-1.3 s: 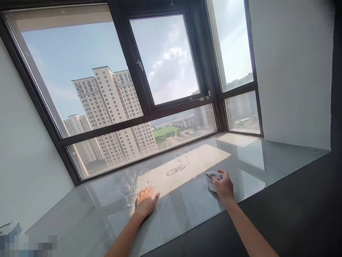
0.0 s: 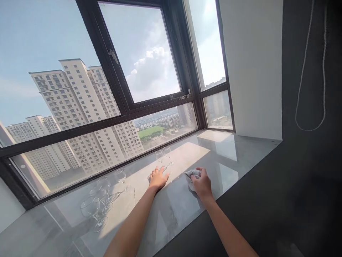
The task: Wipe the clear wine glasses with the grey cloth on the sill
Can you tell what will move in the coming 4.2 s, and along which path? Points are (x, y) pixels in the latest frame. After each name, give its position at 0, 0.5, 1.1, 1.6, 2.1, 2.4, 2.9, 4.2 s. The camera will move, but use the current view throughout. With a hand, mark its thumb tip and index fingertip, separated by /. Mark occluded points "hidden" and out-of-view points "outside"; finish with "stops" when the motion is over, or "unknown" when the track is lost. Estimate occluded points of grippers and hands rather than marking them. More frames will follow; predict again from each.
clear wine glass: (160, 158) (160, 160) (129, 198) (119, 194) stops
clear wine glass: (167, 155) (167, 155) (167, 155) (167, 155) (167, 155) (167, 155) (167, 155) (112, 209)
left hand: (168, 174)/(164, 168) (170, 175)/(168, 170) (145, 211)/(143, 200) (134, 202)/(130, 197) (138, 204)/(137, 198) (168, 187)/(166, 179) (178, 168)/(173, 163) (131, 223)/(128, 212)

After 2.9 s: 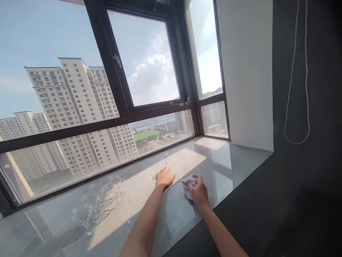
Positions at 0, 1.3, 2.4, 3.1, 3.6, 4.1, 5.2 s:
grey cloth: (189, 186) (191, 187) (191, 188) (192, 188) (190, 189) (172, 188) (171, 182)
clear wine glass: (165, 161) (106, 216) (103, 220) (109, 209) (118, 206) (149, 187) (155, 192)
left hand: (175, 174)/(170, 168) (125, 232)/(122, 220) (127, 242)/outside (115, 220)/(111, 213) (122, 209)/(126, 213) (145, 192)/(149, 191) (152, 198)/(154, 200)
right hand: (190, 182)/(192, 177) (190, 182)/(194, 178) (190, 183)/(195, 178) (190, 183)/(195, 178) (189, 183)/(194, 179) (171, 187)/(175, 177) (169, 180)/(174, 171)

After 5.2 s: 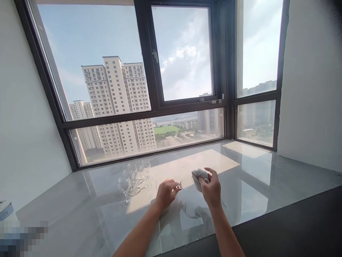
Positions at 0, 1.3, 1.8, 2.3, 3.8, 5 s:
grey cloth: (200, 178) (187, 181) (187, 185) (187, 185) (206, 179) (211, 179)
clear wine glass: (183, 183) (172, 177) (168, 175) (164, 175) (174, 175) (189, 159)
left hand: (179, 187)/(180, 190) (181, 184)/(183, 185) (175, 179)/(176, 180) (174, 177)/(173, 180) (179, 190)/(179, 189) (184, 180)/(188, 173)
right hand: (199, 175)/(203, 168) (188, 180)/(190, 172) (187, 185)/(188, 176) (186, 182)/(190, 174) (205, 176)/(209, 171) (211, 176)/(215, 172)

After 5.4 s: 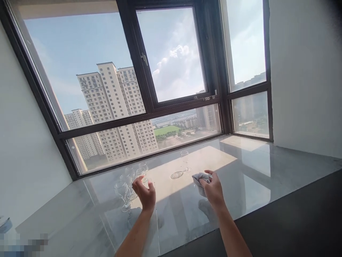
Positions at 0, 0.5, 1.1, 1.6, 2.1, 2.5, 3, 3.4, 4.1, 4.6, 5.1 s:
grey cloth: (201, 181) (196, 181) (188, 184) (178, 181) (189, 178) (185, 179) (188, 181) (190, 180) (181, 186) (204, 177) (212, 176)
clear wine glass: (141, 178) (141, 180) (166, 173) (174, 179) (177, 174) (175, 178) (176, 179) (177, 179) (166, 174) (182, 178) (185, 168)
left hand: (148, 182)/(145, 177) (146, 181)/(136, 177) (163, 180)/(165, 177) (165, 185)/(171, 185) (173, 183)/(175, 180) (166, 183)/(170, 184) (169, 184)/(175, 181) (175, 184)/(177, 187) (168, 177)/(173, 179) (183, 186)/(183, 191) (191, 179)/(191, 176)
right hand: (200, 177)/(204, 171) (195, 177)/(199, 171) (188, 183)/(190, 173) (182, 184)/(180, 170) (191, 178)/(193, 167) (187, 179)/(189, 167) (191, 182)/(190, 169) (189, 176)/(195, 164) (182, 185)/(184, 172) (204, 172)/(210, 165) (212, 171)/(218, 165)

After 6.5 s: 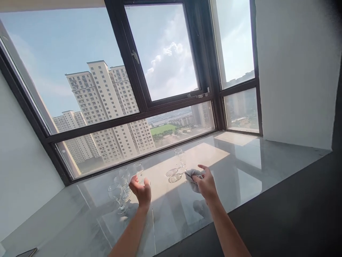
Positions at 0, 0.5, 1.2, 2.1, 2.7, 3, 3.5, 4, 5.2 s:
grey cloth: (193, 178) (188, 180) (180, 174) (179, 176) (188, 173) (185, 176) (201, 168) (208, 170) (208, 171)
clear wine glass: (139, 172) (139, 171) (173, 175) (172, 172) (173, 174) (171, 176) (178, 178) (185, 175) (187, 167)
left hand: (146, 178)/(139, 174) (145, 176)/(136, 172) (169, 181)/(175, 177) (170, 178)/(173, 175) (168, 178)/(172, 178) (171, 181)/(176, 181) (181, 182)/(181, 186) (190, 184)/(189, 178) (192, 175)/(190, 171)
right hand: (192, 174)/(198, 165) (186, 176)/(191, 168) (183, 177)/(181, 166) (181, 178)/(180, 166) (188, 172)/(190, 163) (187, 176)/(185, 166) (200, 165)/(207, 160) (208, 166)/(216, 163) (207, 167)/(214, 164)

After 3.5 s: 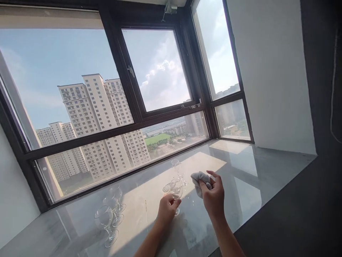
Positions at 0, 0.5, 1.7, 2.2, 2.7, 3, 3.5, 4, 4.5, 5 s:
grey cloth: (201, 181) (208, 183) (208, 184) (207, 184) (206, 184) (203, 186) (184, 192) (176, 194) (168, 198) (182, 186)
clear wine glass: (176, 194) (184, 190) (185, 181) (185, 179) (184, 179) (183, 180) (183, 180) (183, 180) (183, 180) hidden
clear wine glass: (106, 224) (106, 224) (106, 224) (106, 224) (106, 224) (106, 224) (103, 226) (168, 196) (167, 192) (171, 193)
left hand: (180, 199)/(180, 204) (189, 200)/(189, 194) (191, 190)/(188, 185) (190, 190)/(188, 185) (190, 189)/(187, 185) (169, 197)/(173, 194) (111, 230)/(96, 226) (163, 205)/(163, 192) (160, 204)/(166, 196) (164, 202)/(170, 188)
right hand: (200, 178)/(206, 172) (208, 178)/(215, 175) (206, 180)/(213, 176) (206, 180)/(212, 177) (206, 180)/(212, 177) (201, 182)/(208, 177) (183, 189)/(189, 181) (176, 193)/(177, 184) (171, 201)/(167, 189) (183, 185)/(184, 177)

